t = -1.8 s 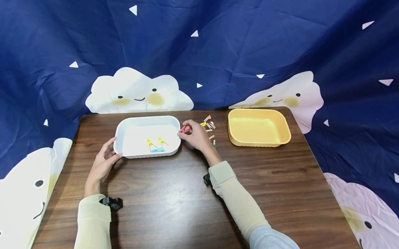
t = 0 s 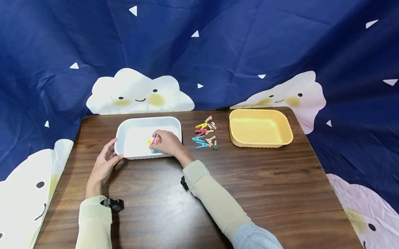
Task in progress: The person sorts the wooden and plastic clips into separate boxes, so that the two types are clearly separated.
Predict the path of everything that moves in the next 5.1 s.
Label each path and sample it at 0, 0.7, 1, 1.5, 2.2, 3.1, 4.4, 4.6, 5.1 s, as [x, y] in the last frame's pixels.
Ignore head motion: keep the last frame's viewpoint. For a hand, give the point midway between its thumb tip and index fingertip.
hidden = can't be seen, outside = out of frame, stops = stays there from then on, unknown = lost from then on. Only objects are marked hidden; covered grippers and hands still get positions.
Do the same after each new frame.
right hand: [156, 142] [156, 137] [163, 132] [179, 127] [199, 135] [201, 140] [202, 136] [201, 135] [199, 133]

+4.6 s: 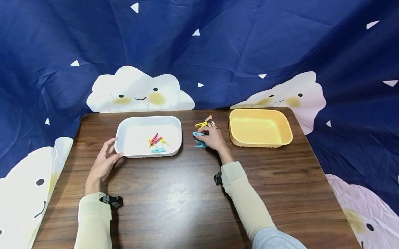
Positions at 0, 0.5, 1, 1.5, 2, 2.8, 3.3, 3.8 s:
blue plastic clip: [198, 134] [196, 132] [193, 130] [187, 127] [178, 131] [165, 135] [160, 140] [156, 146]
right hand: [201, 135] [199, 132] [195, 131] [189, 128] [180, 131] [168, 137] [162, 142] [159, 143]

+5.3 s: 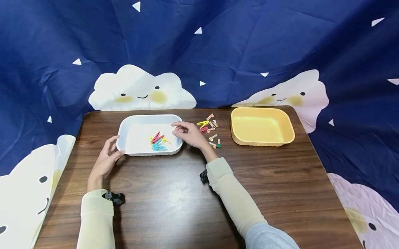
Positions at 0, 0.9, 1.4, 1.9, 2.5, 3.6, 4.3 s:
blue plastic clip: [203, 143] [203, 143] [201, 141] [200, 140] [200, 138] [198, 135] [192, 133]
right hand: [178, 129] [200, 134] [202, 140] [202, 140] [202, 137] [200, 133] [194, 131]

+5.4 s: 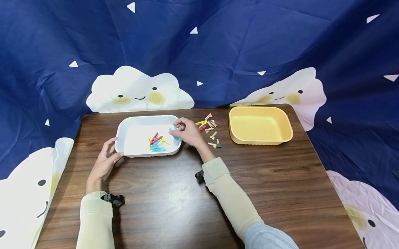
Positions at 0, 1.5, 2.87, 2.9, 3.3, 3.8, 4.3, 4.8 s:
blue plastic clip: [175, 131] [158, 146] [150, 149] stops
right hand: [177, 128] [157, 138] [178, 125] [180, 125] [197, 120] [203, 125] stops

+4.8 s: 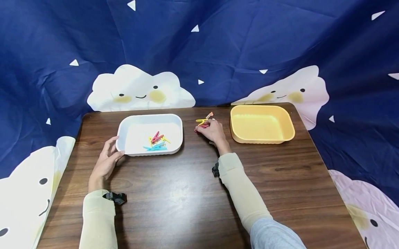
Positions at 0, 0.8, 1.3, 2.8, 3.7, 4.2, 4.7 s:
red plastic clip: [201, 127] [202, 126] [198, 125] [171, 133] [174, 143] stops
right hand: [204, 126] [206, 124] [203, 122] [176, 132] [170, 137] [179, 130] [190, 124]

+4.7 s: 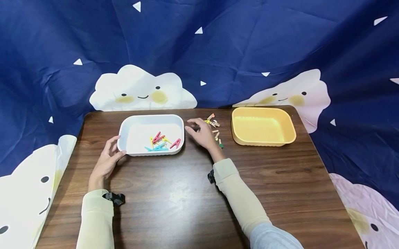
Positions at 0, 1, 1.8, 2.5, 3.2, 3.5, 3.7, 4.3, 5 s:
yellow plastic clip: [207, 121] [202, 123] [202, 123] [200, 123] [197, 123] [194, 122] [192, 122] [183, 124] [174, 129]
right hand: [191, 125] [205, 123] [205, 124] [203, 124] [199, 125] [197, 124] [195, 124] [186, 125] [177, 131]

